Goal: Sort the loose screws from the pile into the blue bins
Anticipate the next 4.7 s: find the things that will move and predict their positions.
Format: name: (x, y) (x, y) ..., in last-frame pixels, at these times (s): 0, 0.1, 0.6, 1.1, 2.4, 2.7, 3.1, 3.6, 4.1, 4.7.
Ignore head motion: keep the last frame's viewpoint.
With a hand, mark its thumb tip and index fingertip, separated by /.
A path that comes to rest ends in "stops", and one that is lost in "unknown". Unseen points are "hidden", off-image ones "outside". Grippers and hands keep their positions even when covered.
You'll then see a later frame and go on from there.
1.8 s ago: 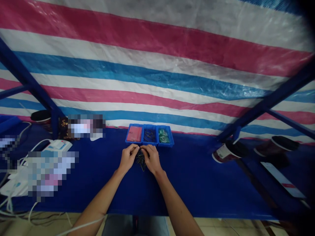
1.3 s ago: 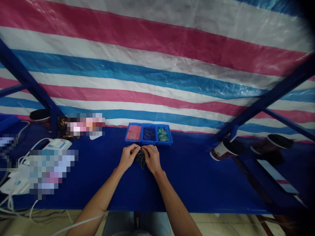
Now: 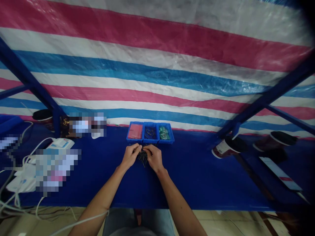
small dark screw: (142, 147) (142, 147) (144, 147) (144, 148) (137, 143) (138, 144) (139, 144) (143, 146) stops
right hand: (145, 148)/(142, 150) (145, 149)/(142, 149) (146, 148)/(145, 153) (145, 148)/(143, 153) (160, 151)/(158, 151) (161, 151)/(159, 152) (147, 144)/(145, 145) (146, 147)/(143, 147) stops

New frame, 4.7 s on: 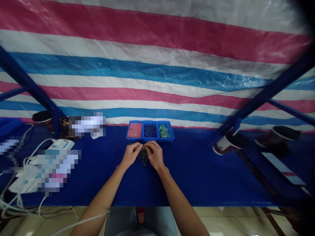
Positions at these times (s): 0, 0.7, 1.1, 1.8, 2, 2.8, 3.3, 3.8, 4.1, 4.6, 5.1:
left hand: (143, 145)/(143, 150) (143, 144)/(143, 150) (142, 144)/(143, 150) (142, 144)/(143, 150) (142, 144)/(143, 150) (142, 144)/(143, 150) (142, 144)/(143, 150) (142, 144)/(142, 150) (142, 145)/(138, 153) (140, 143)/(136, 152) (142, 144)/(141, 150)
right hand: (147, 146)/(143, 146) (146, 146)/(143, 146) (146, 146)/(143, 146) (146, 146)/(143, 145) (146, 146)/(143, 145) (146, 146)/(143, 146) (146, 145)/(143, 146) (146, 146)/(144, 148) (146, 146)/(146, 152) (144, 147)/(143, 148) (143, 147)/(143, 147)

